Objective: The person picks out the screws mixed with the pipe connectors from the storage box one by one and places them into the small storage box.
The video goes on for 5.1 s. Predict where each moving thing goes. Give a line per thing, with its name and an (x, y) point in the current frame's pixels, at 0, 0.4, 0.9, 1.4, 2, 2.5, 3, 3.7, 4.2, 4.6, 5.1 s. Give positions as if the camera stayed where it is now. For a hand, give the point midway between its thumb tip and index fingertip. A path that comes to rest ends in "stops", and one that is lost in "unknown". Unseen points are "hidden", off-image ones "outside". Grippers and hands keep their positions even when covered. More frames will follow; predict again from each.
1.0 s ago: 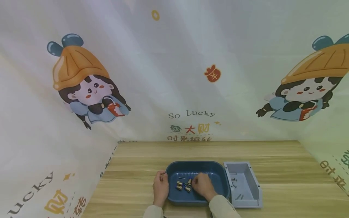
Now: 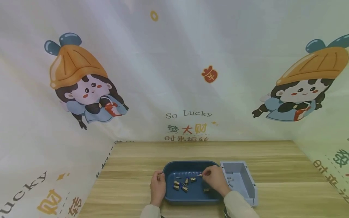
thin silver screw: (200, 174) (209, 171) (219, 168) (228, 170) (229, 174) (228, 178) (229, 180) hidden hidden hidden hidden
right hand: (197, 171) (206, 168) (217, 165) (225, 167) (225, 172) (224, 175) (223, 176) (223, 177) (223, 172) (221, 166) (211, 165)

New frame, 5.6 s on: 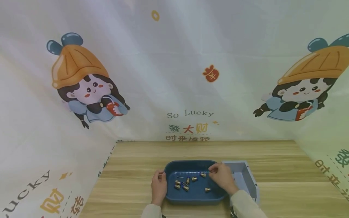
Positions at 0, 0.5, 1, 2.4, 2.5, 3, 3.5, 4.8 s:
thin silver screw: (184, 183) (184, 183) (184, 183) (184, 183) (184, 183) (185, 183) (186, 182) (206, 170)
right hand: (203, 168) (193, 173) (186, 178) (183, 179) (183, 180) (184, 181) (184, 177) (201, 167)

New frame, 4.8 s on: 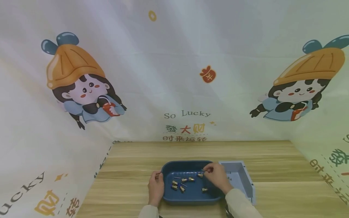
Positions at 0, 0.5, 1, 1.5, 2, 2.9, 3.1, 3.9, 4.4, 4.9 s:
thin silver screw: (203, 171) (214, 167) (225, 168) (226, 174) (226, 178) hidden hidden hidden hidden hidden
right hand: (198, 167) (209, 164) (220, 165) (221, 171) (221, 175) (221, 175) (221, 172) (213, 160) (202, 164) (192, 170)

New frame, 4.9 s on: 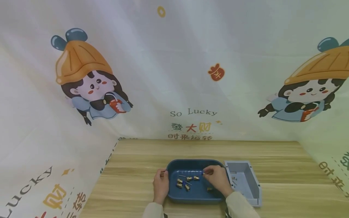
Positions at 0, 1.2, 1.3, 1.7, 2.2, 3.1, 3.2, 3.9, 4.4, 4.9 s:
thin silver screw: (188, 183) (188, 183) (188, 183) (188, 183) (189, 181) (199, 170) (203, 169) (227, 164) (233, 169) (234, 173)
right hand: (197, 169) (186, 179) (186, 179) (186, 180) (186, 176) (198, 168) (201, 167) (222, 163) (230, 167) (229, 173)

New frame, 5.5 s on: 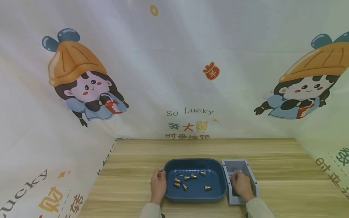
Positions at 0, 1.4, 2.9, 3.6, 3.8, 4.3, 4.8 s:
right hand: (226, 174) (220, 161) (192, 164) (182, 167) (180, 167) (176, 169) (177, 171)

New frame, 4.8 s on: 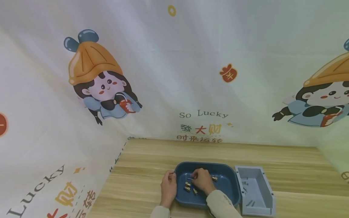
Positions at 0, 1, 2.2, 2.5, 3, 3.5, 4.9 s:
thin silver screw: (189, 179) (189, 179) (209, 172) (219, 171) (231, 168) (243, 172) (243, 182)
right hand: (187, 174) (188, 175) (207, 168) (217, 168) (228, 166) (240, 169) (238, 178)

